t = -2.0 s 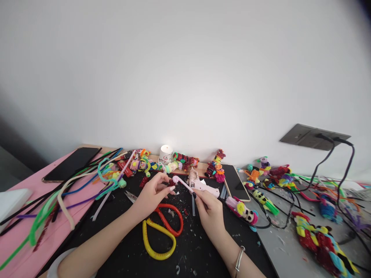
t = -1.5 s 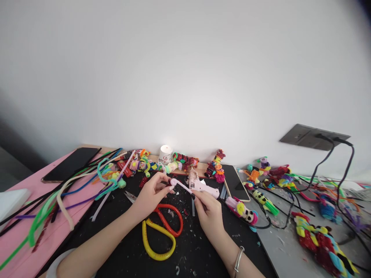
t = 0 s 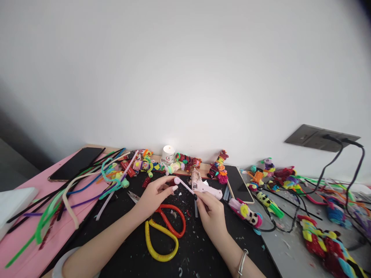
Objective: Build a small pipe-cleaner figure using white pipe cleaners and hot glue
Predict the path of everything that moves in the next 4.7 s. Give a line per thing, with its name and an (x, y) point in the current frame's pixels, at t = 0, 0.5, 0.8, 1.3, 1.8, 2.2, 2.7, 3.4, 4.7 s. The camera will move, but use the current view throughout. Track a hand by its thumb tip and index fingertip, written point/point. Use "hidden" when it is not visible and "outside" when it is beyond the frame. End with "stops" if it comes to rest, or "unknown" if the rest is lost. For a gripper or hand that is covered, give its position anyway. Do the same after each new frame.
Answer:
pale pink pipe cleaner with coiled end: (189, 189) (186, 191) (186, 190) (193, 186) (182, 198) (189, 218) stops
dark red pipe-cleaner piece: (170, 183) (169, 182) (168, 182) (167, 181) (160, 173) (165, 177) (168, 180) (172, 185) (170, 184)
pale pink hot glue gun: (203, 187) (203, 187) (203, 187) (203, 187) (203, 187) (201, 187) (207, 190) (201, 195) (200, 195)
left hand: (176, 186)/(178, 179) (174, 181)/(179, 181) (174, 182)/(179, 182) (173, 182)/(174, 180) (165, 174)/(166, 171) (169, 180)/(171, 174) (172, 183)/(173, 179) (173, 187)/(175, 185) (172, 186)/(173, 184)
right hand: (199, 197)/(191, 194) (198, 199)/(189, 195) (198, 199)/(189, 195) (203, 195)/(195, 192) (191, 207)/(184, 203) (207, 198)/(202, 182) (204, 193)/(203, 190) (196, 200)/(198, 202) (197, 200)/(199, 203)

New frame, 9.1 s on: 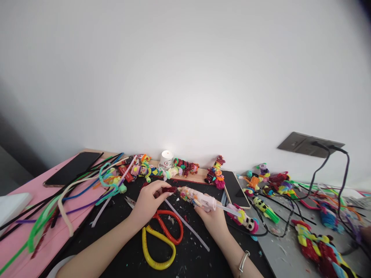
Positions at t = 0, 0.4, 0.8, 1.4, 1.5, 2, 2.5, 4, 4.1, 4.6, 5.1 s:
pale pink pipe cleaner with coiled end: (186, 223) (186, 223) (186, 223) (186, 223) (186, 223) (186, 223) (186, 223) (186, 223) (186, 223) (181, 220) (185, 206)
dark red pipe-cleaner piece: (170, 189) (171, 191) (170, 190) (170, 188) (171, 190) (171, 190) (171, 189) (161, 177) (162, 176) (162, 177) (163, 178)
left hand: (170, 192)/(172, 190) (171, 192)/(172, 190) (171, 192)/(171, 190) (172, 192)/(172, 189) (172, 193)/(173, 190) (173, 193)/(173, 190) (172, 192)/(173, 189) (163, 179)/(163, 176) (163, 179)/(163, 176) (164, 180)/(164, 178) (167, 180)/(167, 180)
right hand: (196, 205)/(198, 208) (196, 205)/(197, 207) (197, 206)/(196, 206) (197, 205)/(198, 208) (196, 207)/(198, 209) (196, 206)/(197, 209) (195, 209)/(196, 211) (188, 223)/(185, 222) (188, 223)/(185, 222) (189, 227)/(186, 225) (192, 215)/(189, 214)

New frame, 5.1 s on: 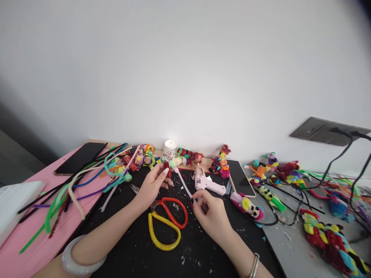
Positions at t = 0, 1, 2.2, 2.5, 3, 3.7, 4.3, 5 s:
pale pink pipe cleaner with coiled end: (189, 194) (187, 205) (196, 226) (193, 228) (190, 229) (192, 229) (190, 231) (201, 231)
dark red pipe-cleaner piece: (167, 168) (170, 172) (183, 190) (182, 191) (182, 192) (184, 190) (185, 191) (186, 187)
left hand: (171, 169)/(171, 169) (173, 171)/(175, 172) (183, 192)/(186, 190) (183, 193)/(188, 192) (182, 194)/(187, 194) (185, 201)/(190, 189) (187, 198)/(188, 190) (186, 197)/(186, 187)
right hand: (196, 202)/(193, 201) (192, 210)/(189, 211) (198, 194)/(198, 198) (195, 196)/(196, 202) (194, 197)/(195, 204) (193, 196)/(195, 203) (188, 201)/(193, 205) (188, 202)/(192, 199)

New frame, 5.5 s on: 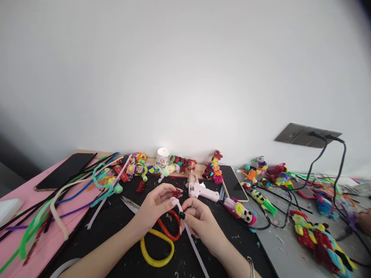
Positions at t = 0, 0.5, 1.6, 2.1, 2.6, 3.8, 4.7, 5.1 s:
pale pink pipe cleaner with coiled end: (191, 239) (177, 237) (202, 227) (201, 218) (206, 196) (178, 168) (192, 178) (193, 178)
dark red pipe-cleaner piece: (177, 194) (181, 196) (176, 190) (178, 194) (184, 206) (170, 186) (172, 191) (173, 192)
left hand: (177, 199)/(176, 192) (176, 198)/(177, 190) (172, 191)/(174, 188) (174, 192)/(176, 192) (181, 203)/(182, 201) (163, 182)/(165, 184) (169, 186)/(172, 186) (169, 186)/(172, 187)
right hand: (180, 212)/(183, 212) (174, 222)/(177, 224) (186, 211)/(185, 222) (184, 216)/(184, 202) (193, 198)/(191, 202) (204, 199)/(202, 185) (191, 203)/(190, 195) (192, 202)/(190, 195)

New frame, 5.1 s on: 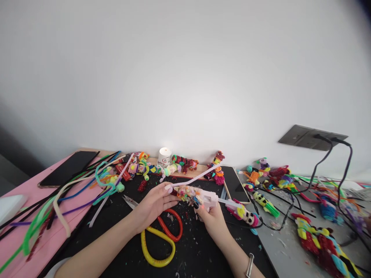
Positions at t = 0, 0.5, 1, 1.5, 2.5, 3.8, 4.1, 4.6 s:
pale pink pipe cleaner with coiled end: (195, 178) (197, 179) (195, 173) (193, 170) (216, 207) (199, 238) (200, 238) (213, 216)
dark red pipe-cleaner piece: (174, 192) (174, 192) (174, 190) (176, 188) (182, 205) (180, 195) stops
left hand: (171, 187)/(174, 187) (170, 186)/(173, 186) (170, 185)/(172, 186) (170, 185)/(170, 186) (179, 199)/(179, 197) (184, 201)/(181, 192) (183, 199)/(182, 192) (182, 200)/(179, 191)
right hand: (194, 203)/(191, 195) (194, 203)/(192, 195) (194, 204)/(192, 194) (191, 207)/(186, 198) (200, 204)/(196, 201) (180, 220)/(172, 216) (180, 218)/(173, 214) (192, 205)/(188, 207)

